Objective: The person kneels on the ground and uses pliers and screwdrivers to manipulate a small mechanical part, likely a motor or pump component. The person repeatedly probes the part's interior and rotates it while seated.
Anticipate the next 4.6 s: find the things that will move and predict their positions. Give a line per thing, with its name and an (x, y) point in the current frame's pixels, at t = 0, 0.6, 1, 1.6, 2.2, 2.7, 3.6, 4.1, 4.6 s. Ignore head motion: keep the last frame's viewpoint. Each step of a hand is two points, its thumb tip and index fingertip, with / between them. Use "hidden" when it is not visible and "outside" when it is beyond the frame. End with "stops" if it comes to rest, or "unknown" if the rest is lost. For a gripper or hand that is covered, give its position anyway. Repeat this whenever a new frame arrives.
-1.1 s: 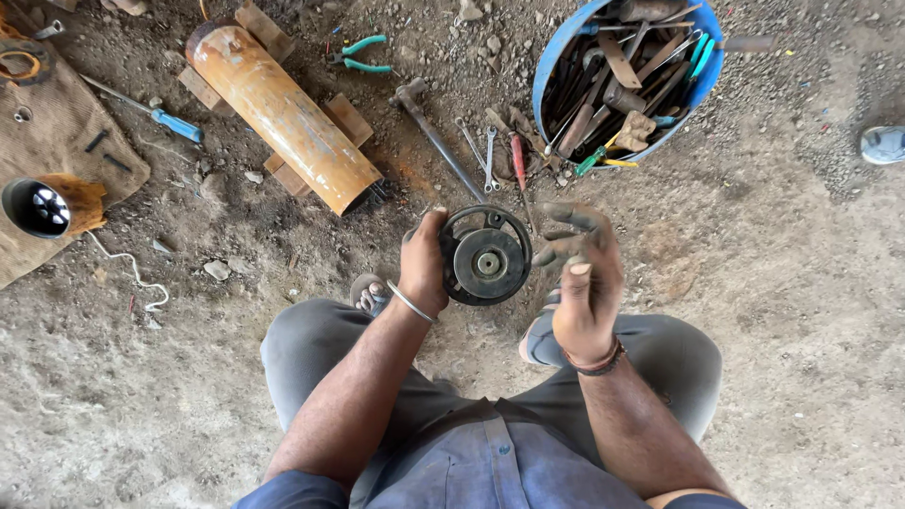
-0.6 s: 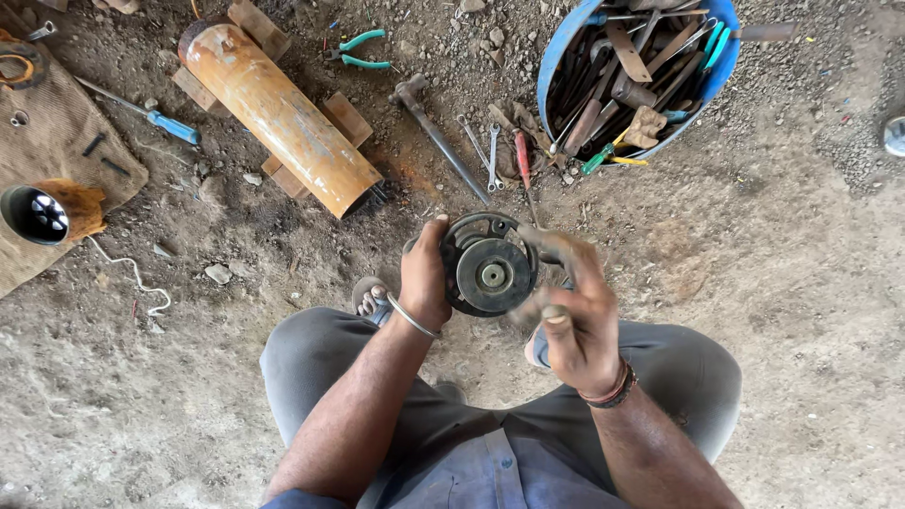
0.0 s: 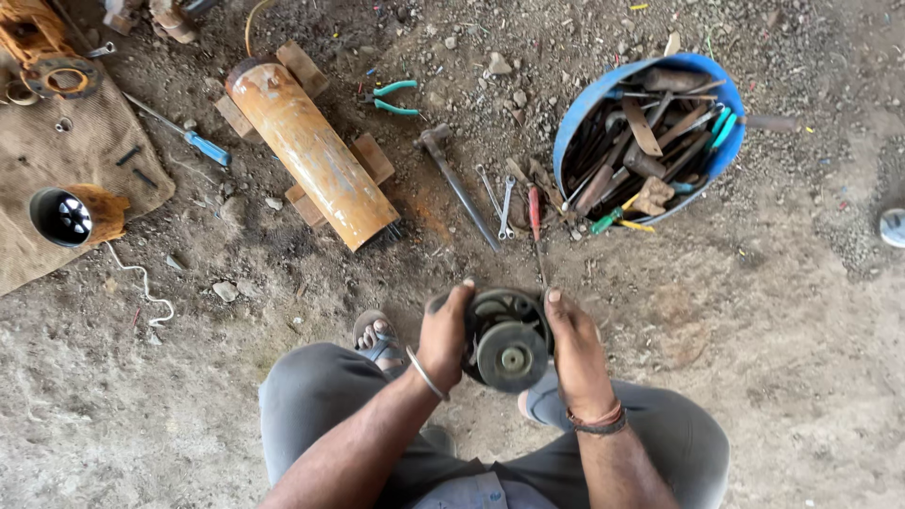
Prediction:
black motor rotor assembly with round end disc: (508, 341) (499, 346) (516, 316) (561, 342) (452, 292) (420, 343) (471, 171) (442, 147) (444, 143)
small dark bottle with orange nozzle: hidden hidden hidden hidden hidden hidden outside outside (479, 86)
left hand: (465, 285)/(485, 300) (475, 284)/(482, 304) (488, 256)/(487, 279) (517, 290)/(513, 315) (380, 289)/(414, 284) (367, 314)/(388, 304) (436, 189)/(451, 169) (404, 168)/(417, 154) (397, 162)/(415, 157)
right hand: (555, 295)/(537, 295) (532, 290)/(511, 306) (552, 254)/(522, 272) (614, 282)/(556, 316) (729, 257)/(711, 268) (596, 102)/(605, 103) outside outside (477, 108)/(468, 73)

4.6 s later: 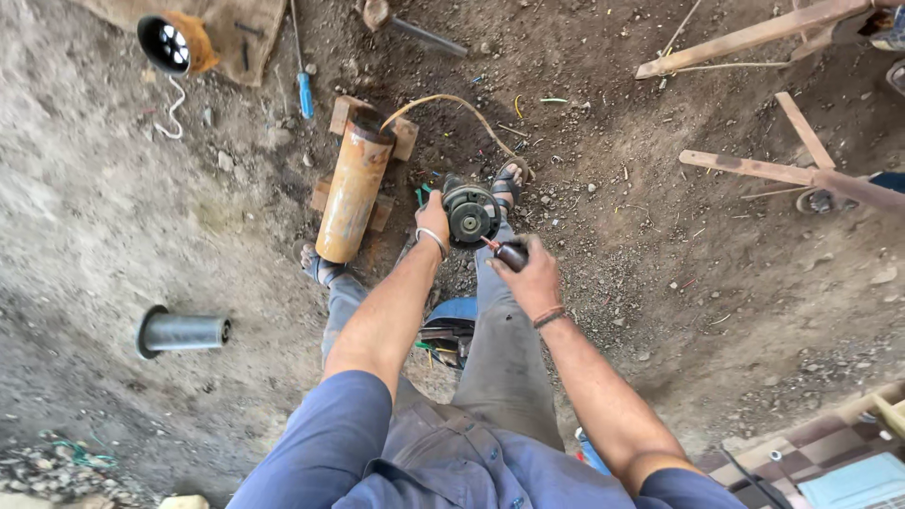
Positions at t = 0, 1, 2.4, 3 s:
black motor rotor assembly with round end disc: (470, 215) (482, 217) (483, 213) (492, 222)
small dark bottle with orange nozzle: (508, 254) (484, 253) (500, 239) (553, 239)
left hand: (436, 190)/(448, 197) (448, 197)/(459, 204) (451, 191)/(461, 200) (462, 193)/(471, 200)
right hand: (492, 262)/(513, 240) (478, 262)/(488, 243) (493, 248)/(502, 228) (541, 240)/(551, 228)

